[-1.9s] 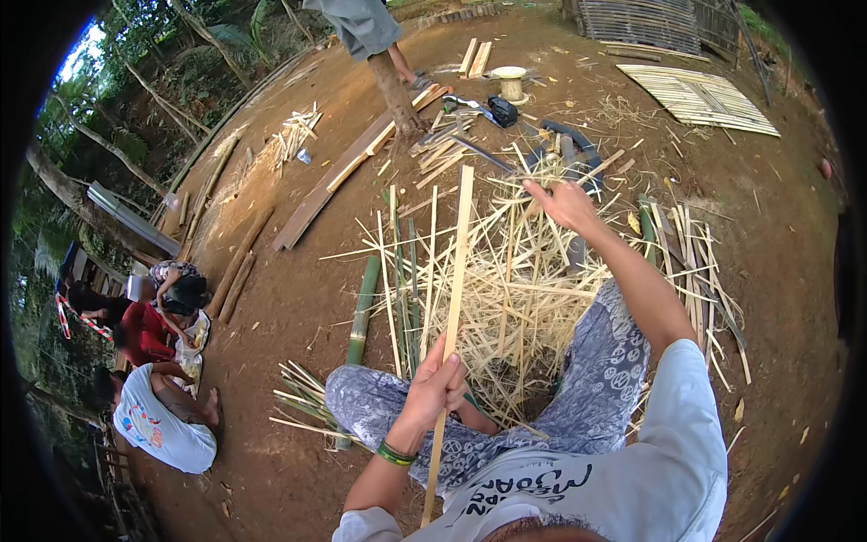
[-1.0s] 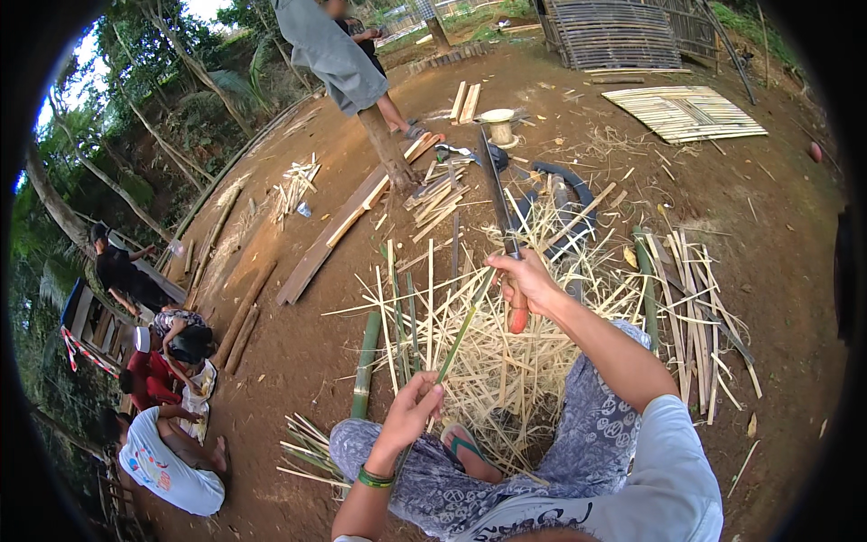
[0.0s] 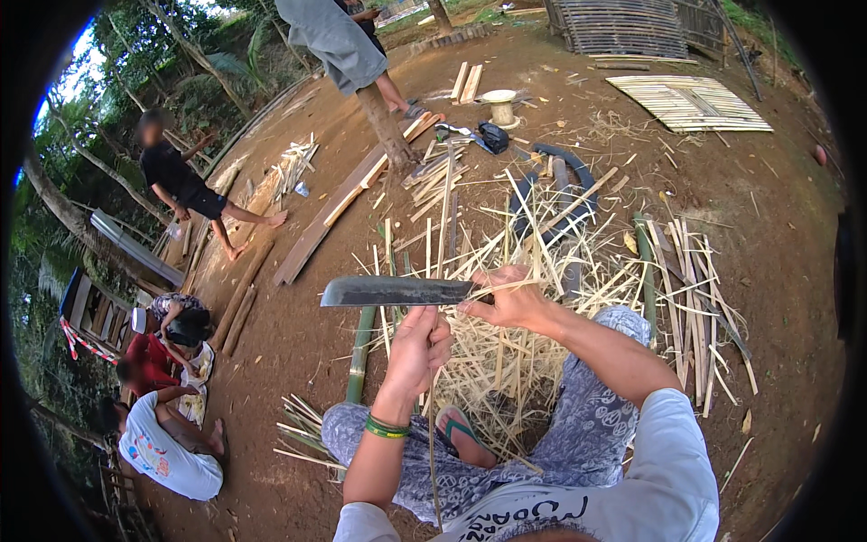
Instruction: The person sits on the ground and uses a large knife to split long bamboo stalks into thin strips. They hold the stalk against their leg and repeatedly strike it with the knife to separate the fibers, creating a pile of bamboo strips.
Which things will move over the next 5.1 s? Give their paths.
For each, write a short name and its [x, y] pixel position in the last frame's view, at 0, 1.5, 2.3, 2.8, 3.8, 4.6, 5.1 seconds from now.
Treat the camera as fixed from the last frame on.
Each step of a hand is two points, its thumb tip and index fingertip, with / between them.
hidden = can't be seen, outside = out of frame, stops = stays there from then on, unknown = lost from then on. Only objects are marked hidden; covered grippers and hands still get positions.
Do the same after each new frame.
large knife with reddish handle: [427, 291] [438, 268] [424, 336] [516, 161] [509, 163] [422, 348] [470, 213]
long thin bamboo strip: [432, 352] [428, 369] [434, 372] [426, 397] [425, 430] [427, 391] [429, 375]
left hand: [430, 307]/[439, 287] [430, 370]/[434, 341] [427, 349]/[438, 332] [420, 416]/[436, 401] [414, 435]/[440, 426] [422, 378]/[434, 375] [420, 379]/[437, 359]
right hand: [459, 312]/[473, 275] [472, 284]/[494, 278] [456, 349]/[488, 319] [530, 189]/[546, 207] [531, 190]/[553, 201] [451, 349]/[478, 322] [477, 252]/[489, 274]

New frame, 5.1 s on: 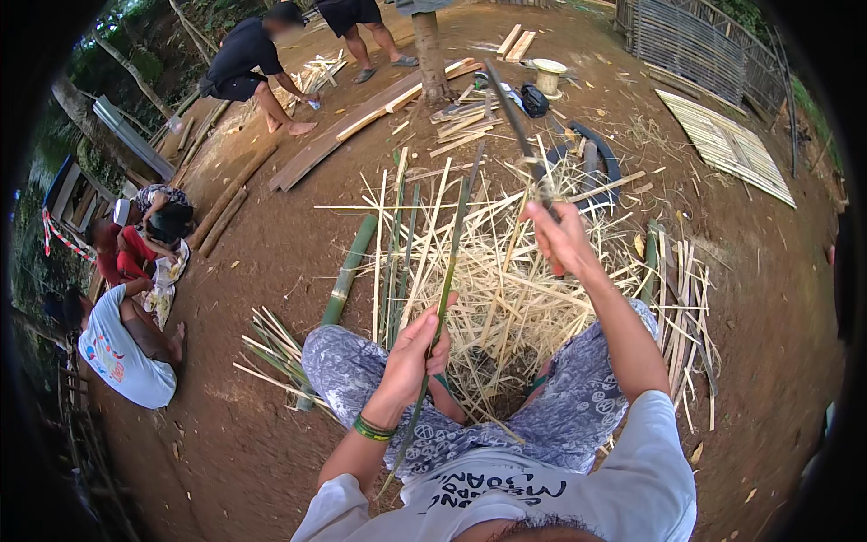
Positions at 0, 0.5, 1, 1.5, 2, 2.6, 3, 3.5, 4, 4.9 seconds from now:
large knife with reddish handle: [530, 160] [442, 276] [513, 171] [497, 141] [586, 235] [523, 160] [508, 170] [560, 145] [477, 167] [525, 158]
long thin bamboo strip: [442, 314] [451, 314] [452, 341] [366, 347] [297, 336] [372, 339] [362, 331] [274, 232] [209, 176] [479, 264]
left hand: [433, 317]/[452, 300] [453, 312]/[464, 318] [458, 346]/[459, 349] [372, 354]/[376, 354] [301, 342]/[301, 339] [404, 316]/[404, 306] [399, 317]/[398, 299] [273, 273]/[271, 261] [157, 151]/[157, 138] [430, 368]/[460, 346]
right hand: [530, 200]/[526, 227] [476, 293]/[509, 273] [509, 222]/[510, 222] [522, 159]/[514, 206] [594, 244]/[601, 223] [514, 213]/[505, 199] [504, 228]/[499, 223] [552, 195]/[546, 176] [469, 220]/[466, 223] [495, 197]/[501, 202]

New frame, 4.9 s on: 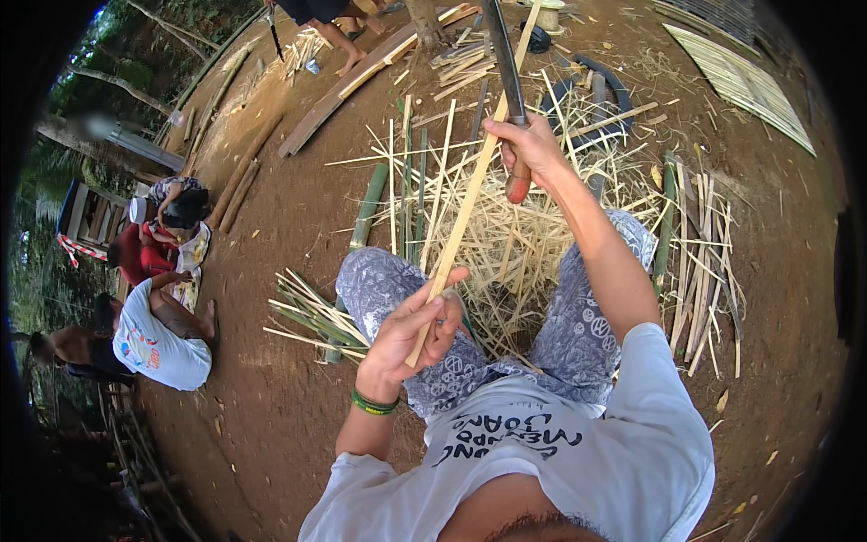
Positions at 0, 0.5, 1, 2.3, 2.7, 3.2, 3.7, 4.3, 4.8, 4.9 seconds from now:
large knife with reddish handle: [511, 84] [423, 246] [428, 265] [431, 253] [436, 261] [436, 258] [435, 278] [444, 246] [526, 103] [510, 155]
long thin bamboo strip: [474, 190] [442, 153] [452, 131] [453, 126] [458, 124] [460, 127] [453, 116] [472, 135] [357, 113] [323, 103]
left hand: [432, 295]/[462, 272] [387, 245]/[451, 216] [433, 258]/[463, 231] [450, 270]/[460, 241] [451, 278]/[473, 272] [453, 293]/[465, 264] [444, 300]/[454, 268] [447, 320]/[455, 287] [402, 241]/[401, 213] [388, 203]/[385, 178]
right hand: [485, 125]/[494, 130] [464, 267]/[474, 242] [469, 277]/[478, 236] [474, 265]/[497, 244] [477, 270]/[509, 243] [482, 259]/[511, 241] [475, 288]/[511, 254] [490, 254]/[511, 227] [514, 172]/[509, 186] [487, 235]/[487, 241]

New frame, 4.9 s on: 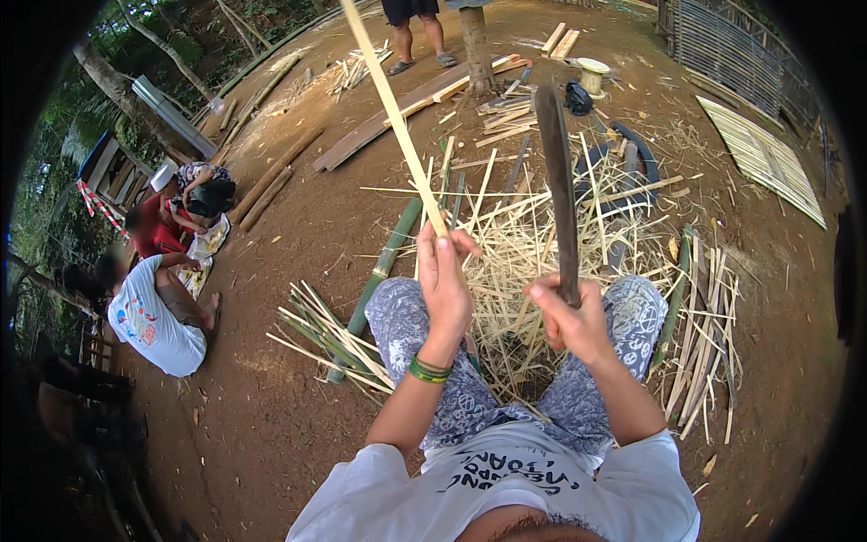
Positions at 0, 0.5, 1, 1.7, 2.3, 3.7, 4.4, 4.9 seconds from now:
large knife with reddish handle: [564, 217] [595, 227] [602, 146] [462, 279] [459, 289] [524, 200] [596, 164] [505, 228]
long thin bamboo strip: [400, 129] [403, 285] [479, 290] [500, 272] [496, 269] [497, 292] [515, 312] [508, 282]
left hand: [444, 240]/[442, 215] [498, 263]/[496, 252] [432, 346]/[423, 300] [448, 260]/[498, 254] [443, 271]/[489, 262] [472, 344]/[483, 308] [497, 336]/[497, 299] [496, 308]/[497, 273]
right hand: [533, 286]/[528, 292] [551, 245]/[543, 253] [566, 179]/[569, 193] [497, 310]/[509, 283] [497, 304]/[516, 281] [563, 236]/[587, 240] [564, 192]/[572, 205] [529, 277]/[522, 254]

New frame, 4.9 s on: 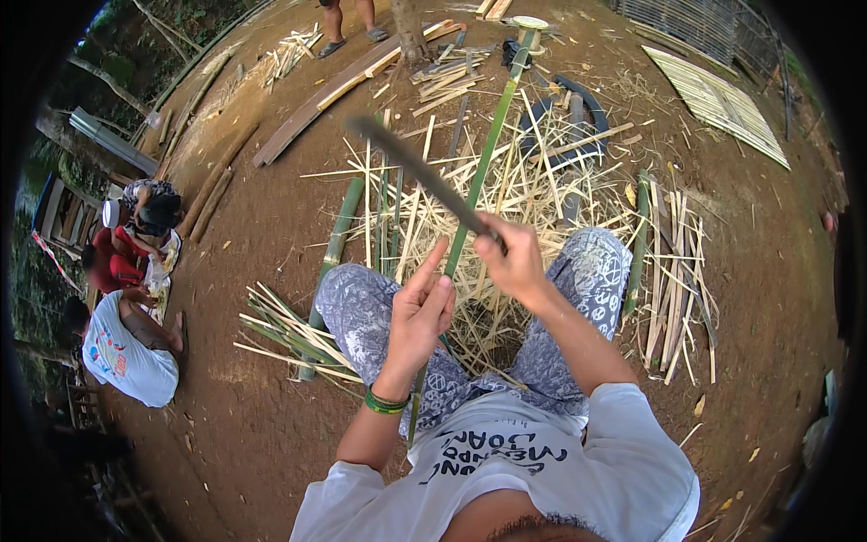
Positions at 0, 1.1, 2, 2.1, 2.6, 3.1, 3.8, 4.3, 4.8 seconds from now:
large knife with reddish handle: [444, 194] [435, 217] [493, 53] [484, 55] [633, 18] [550, 78] [554, 43] [460, 189] [505, 125]
long thin bamboo strip: [455, 251] [476, 236] [484, 224] [483, 220] [449, 239] [476, 241] [451, 227] [471, 228] [489, 251]
left hand: [447, 280]/[442, 242] [457, 279]/[468, 243] [451, 312]/[461, 266] [451, 310]/[461, 263] [439, 281]/[437, 248] [467, 276]/[473, 257] [439, 250]/[458, 228] [466, 247]/[474, 216] [463, 304]/[473, 267]
right hand: [475, 243]/[467, 218] [478, 250]/[484, 204] [543, 98]/[537, 76] [544, 95]/[541, 72] [635, 23]/[620, 49] [529, 101]/[500, 93] [542, 89]/[548, 99] [494, 217]/[521, 188] [540, 169]/[541, 165]

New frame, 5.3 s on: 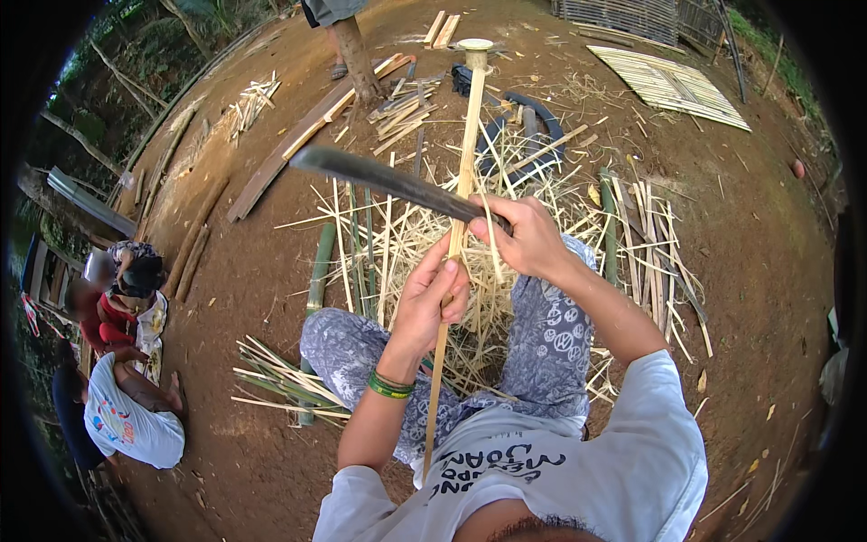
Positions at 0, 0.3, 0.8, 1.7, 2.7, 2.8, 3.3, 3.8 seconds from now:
large knife with reddish handle: [423, 194] [424, 255] [411, 232] [449, 161] [491, 294] [484, 293] [463, 292] [463, 297]
long thin bamboo strip: [452, 264] [457, 264] [439, 280] [426, 303] [499, 322] [492, 320] [467, 328] [470, 320]
left hand: [452, 264]/[455, 227] [462, 268]/[457, 222] [446, 277]/[435, 239] [431, 303]/[421, 271] [511, 297]/[514, 319] [503, 301]/[508, 317] [471, 318]/[480, 321] [478, 306]/[480, 325]
right hand: [468, 227]/[468, 205] [467, 271]/[482, 228] [460, 259]/[480, 237] [477, 177]/[500, 193] [519, 311]/[545, 311] [510, 309]/[538, 311] [490, 309]/[519, 310] [487, 311]/[520, 309]

